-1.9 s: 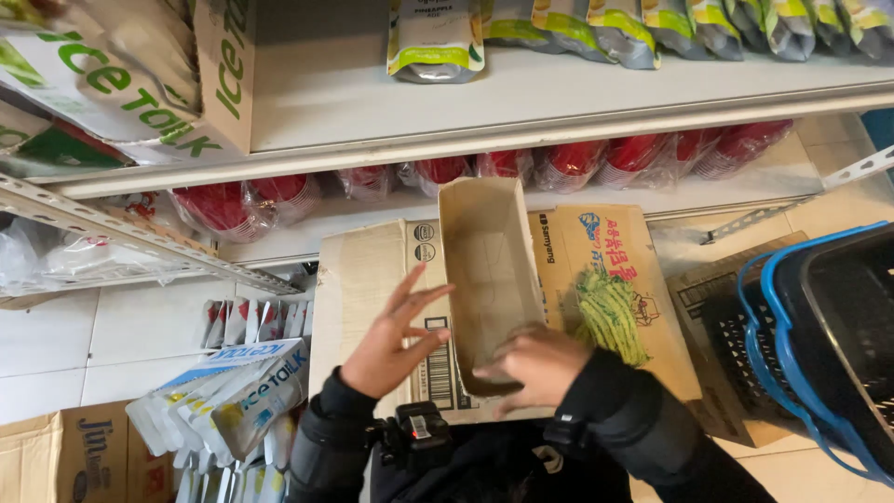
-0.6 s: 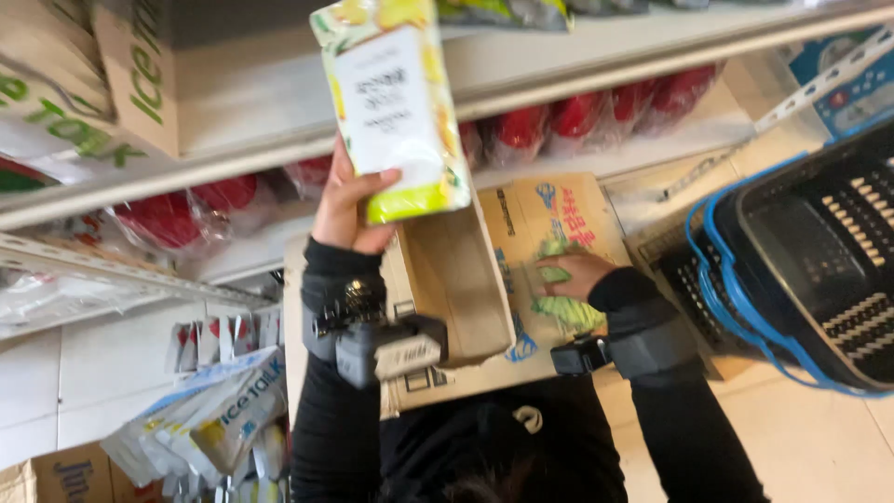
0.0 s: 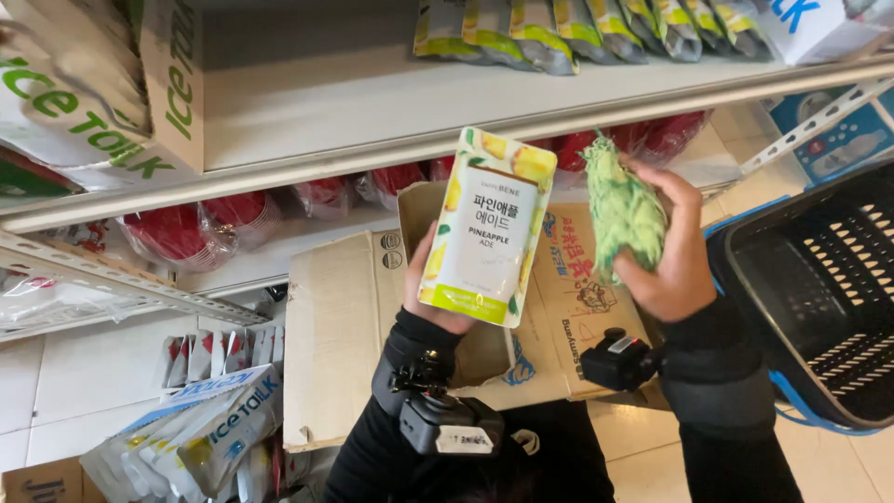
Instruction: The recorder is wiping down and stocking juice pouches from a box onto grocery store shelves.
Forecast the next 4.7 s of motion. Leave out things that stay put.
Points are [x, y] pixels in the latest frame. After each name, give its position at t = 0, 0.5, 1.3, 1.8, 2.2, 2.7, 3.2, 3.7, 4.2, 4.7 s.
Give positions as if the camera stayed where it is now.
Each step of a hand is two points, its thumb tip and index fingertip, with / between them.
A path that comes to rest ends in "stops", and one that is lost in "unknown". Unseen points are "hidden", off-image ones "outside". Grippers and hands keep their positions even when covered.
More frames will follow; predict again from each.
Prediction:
green cleaning cloth: [622, 210] [521, 207] [512, 227] [631, 201] [502, 299] [555, 230] [577, 229] [609, 235] [496, 299] [534, 221]
pineapple ade pouch: [487, 226] [515, 260] [518, 255] [529, 248] [517, 242] [532, 256] [535, 255] [507, 239] [503, 267] [491, 271]
left hand: [433, 224]/[486, 204] [481, 249]/[518, 240] [471, 254]/[508, 240] [474, 241]/[527, 233] [459, 237]/[508, 231] [491, 242]/[534, 234] [494, 257]/[530, 246] [455, 259]/[491, 208] [477, 263]/[515, 235] [443, 240]/[495, 226]
right hand: [610, 253]/[624, 188] [509, 264]/[494, 220] [515, 278]/[494, 247] [630, 234]/[621, 194] [542, 362]/[484, 313] [532, 267]/[545, 200] [553, 264]/[562, 227] [600, 251]/[601, 215] [498, 354]/[475, 317] [530, 274]/[494, 229]

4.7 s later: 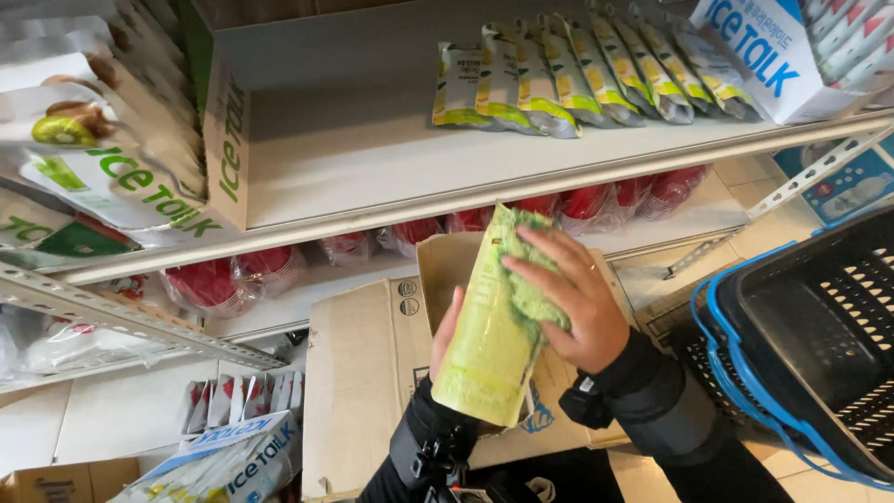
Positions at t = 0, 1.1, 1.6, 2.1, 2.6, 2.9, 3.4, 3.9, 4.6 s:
green cleaning cloth: [534, 272] [528, 266] [536, 252] [490, 298] [537, 344] stops
pineapple ade pouch: [496, 319] [497, 323] [495, 306] [488, 293] [437, 289] [467, 298] [453, 265] [448, 264] [459, 277]
left hand: [451, 290]/[499, 276] [469, 285]/[519, 279] [447, 287]/[499, 279] [428, 279]/[486, 261] [419, 295]/[440, 239] [493, 326]/[473, 243] [444, 255]/[398, 203] [426, 244]/[417, 236] [430, 250]/[424, 244]
right hand: [533, 321]/[497, 280] [530, 303]/[509, 256] [510, 292]/[505, 247] [484, 336]/[465, 299] [520, 321]/[521, 288] [526, 262]/[517, 249] [488, 236]/[481, 235] [478, 238]/[479, 224] [486, 251]/[483, 233]

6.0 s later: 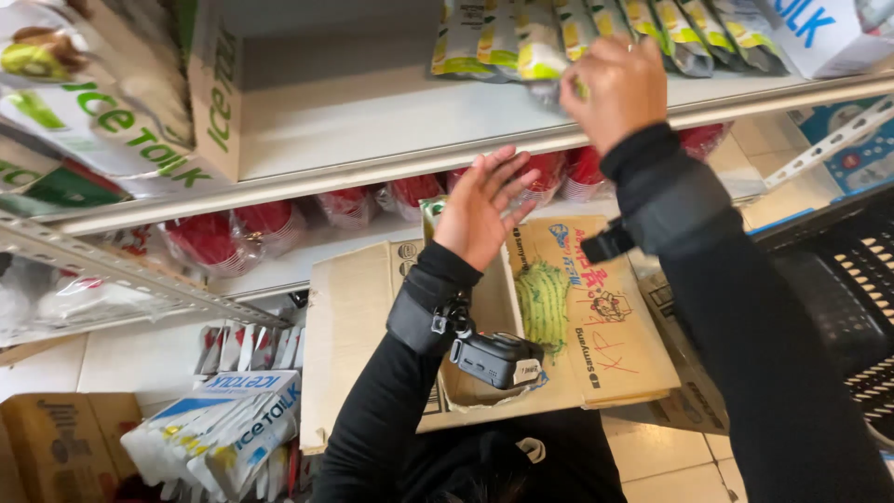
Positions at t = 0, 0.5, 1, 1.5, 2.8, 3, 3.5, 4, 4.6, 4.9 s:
green cleaning cloth: [542, 305] [542, 305] [564, 281] [522, 266] [596, 146] [595, 208] [507, 235] [521, 196] [517, 204] [455, 297]
pineapple ade pouch: [542, 50] [533, 196] [514, 232] [538, 245] [516, 257] [506, 246] [502, 246] [496, 260] [491, 261] [492, 240]
left hand: [481, 161]/[513, 150] [470, 193]/[528, 181] [462, 230]/[509, 212] [485, 245]/[526, 227] [472, 266]/[513, 244] [461, 253]/[508, 221] [501, 252]/[508, 215] [468, 255]/[497, 230] [465, 253]/[499, 232] [458, 251]/[493, 234]
right hand: [573, 83]/[578, 89] [584, 247]/[577, 231] [551, 297]/[542, 263] [530, 289]/[491, 257] [576, 177]/[571, 144] [604, 185]/[607, 155] [505, 272]/[502, 225] [506, 225]/[490, 183] [501, 232]/[484, 190] [459, 326]/[429, 302]

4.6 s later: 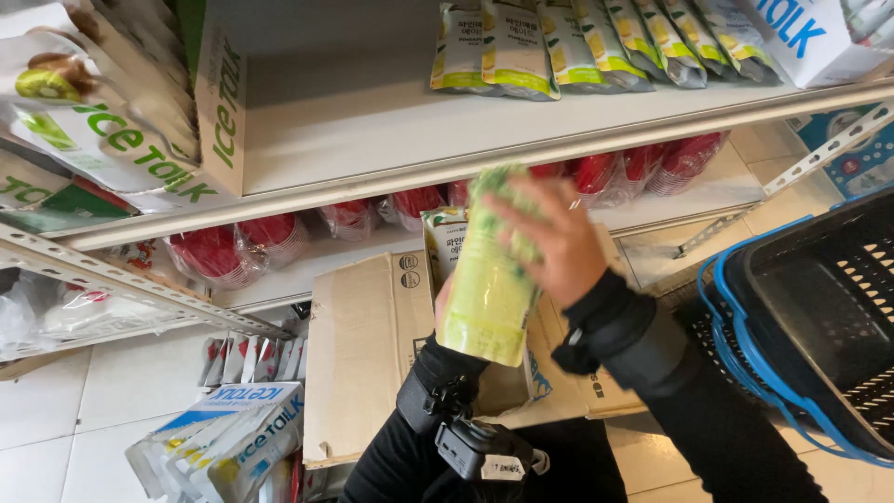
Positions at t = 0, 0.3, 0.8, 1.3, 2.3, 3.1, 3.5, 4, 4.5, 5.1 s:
green cleaning cloth: [514, 217] [455, 307] [449, 307] [553, 198] [535, 325] stops
pineapple ade pouch: [444, 240] [444, 240] [444, 240] [444, 240] [444, 240] [444, 240] [461, 232] [433, 233] stops
pineapple ade pouch: [490, 272] [491, 251] [486, 261] [477, 279] [465, 251] [459, 269] [432, 273] stops
pineapple ade pouch: [515, 49] [515, 49] [515, 49] [515, 49] [515, 49] [515, 49] [515, 49] [515, 49] [514, 74] [526, 210]
left hand: [465, 266]/[498, 244] [458, 263]/[492, 246] [454, 270]/[470, 250] [443, 261]/[502, 238] [439, 249]/[415, 221] [430, 249]/[436, 242] [439, 264]/[428, 230] [447, 262]/[434, 227] [454, 243]/[449, 287] [467, 216]/[529, 200]
right hand: [500, 244]/[482, 203] [459, 338]/[430, 314] [456, 341]/[426, 314] [542, 219]/[536, 187] [501, 230]/[498, 233] [495, 244]/[489, 228] [502, 245]/[495, 205] [552, 109]/[553, 94] [549, 80]/[547, 78] [548, 263]/[560, 269]

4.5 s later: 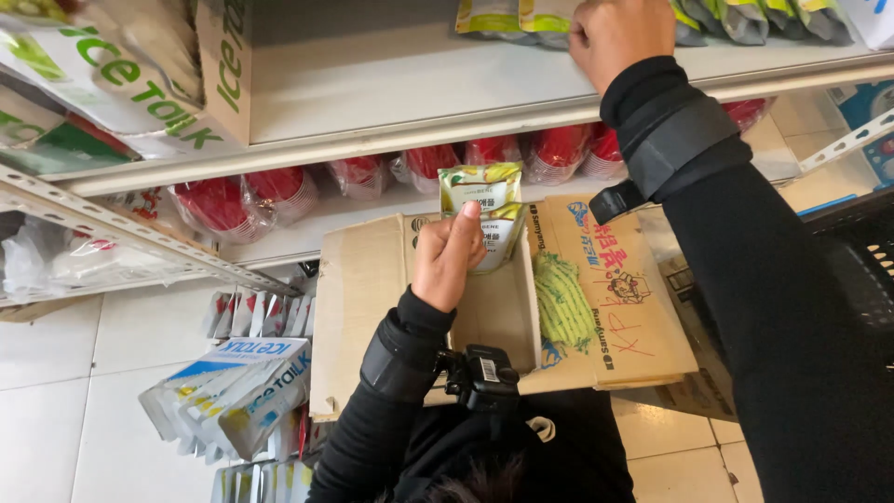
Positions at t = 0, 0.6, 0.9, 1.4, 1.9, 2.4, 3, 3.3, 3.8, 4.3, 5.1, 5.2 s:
green cleaning cloth: [563, 300] [563, 300] [563, 300] [553, 273] [499, 245] [493, 200] [509, 145] [571, 181] [490, 247] [546, 197] [503, 311] [493, 305]
pineapple ade pouch: [550, 20] [552, 173] [522, 209] [502, 230] [529, 249] [512, 244] [503, 244] [507, 237] [508, 279] [516, 288] [512, 258] [530, 257]
left hand: [469, 209]/[461, 256] [485, 180]/[552, 167] [469, 196]/[534, 173] [454, 223]/[494, 201] [482, 234]/[525, 222] [462, 230]/[505, 219] [453, 244]/[496, 229] [464, 243]/[509, 219] [503, 253]/[531, 214] [481, 245]/[521, 233] [486, 226]/[537, 223] [499, 242]/[544, 235]
right hand: [583, 36]/[581, 33] [571, 234]/[585, 240] [599, 249]/[592, 238] [538, 287]/[535, 249] [512, 292]/[481, 246] [507, 250]/[481, 216] [536, 213]/[515, 166] [599, 219]/[607, 183] [506, 299]/[493, 243] [530, 258]/[520, 200] [508, 334]/[493, 300] [494, 339]/[470, 315]

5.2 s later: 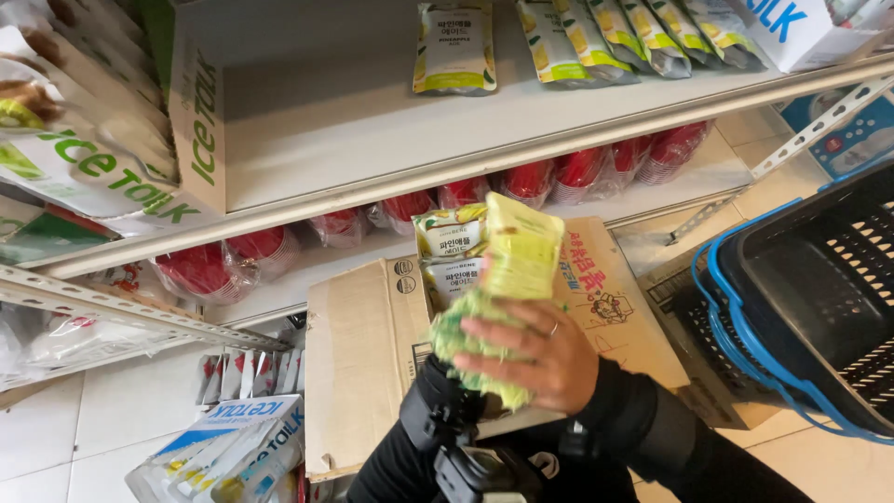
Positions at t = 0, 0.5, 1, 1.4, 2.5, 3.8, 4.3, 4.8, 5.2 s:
green cleaning cloth: [478, 344] [506, 327] [562, 241] [532, 327] [532, 327] [532, 327] [532, 327] [554, 341] [549, 304]
pineapple ade pouch: [514, 286] [508, 291] [505, 313] [477, 326] [458, 288] [445, 305] stops
pineapple ade pouch: [591, 39] [591, 39] [591, 39] [591, 39] [591, 39] [550, 27] [471, 170] [470, 255] [463, 270]
left hand: [484, 275]/[526, 263] [481, 259]/[523, 255] [495, 288]/[506, 241] [512, 331]/[494, 251] [436, 270]/[438, 257] [479, 232]/[478, 204] [441, 194]/[492, 169] [428, 265]/[474, 243] [423, 265]/[475, 238]
right hand: [488, 372]/[462, 352] [504, 363]/[494, 309] [565, 261]/[549, 227] [540, 281]/[537, 272] [497, 251]/[492, 251] [540, 74]/[545, 78] [504, 230]/[507, 225] [531, 305]/[528, 272] [560, 320]/[540, 278]

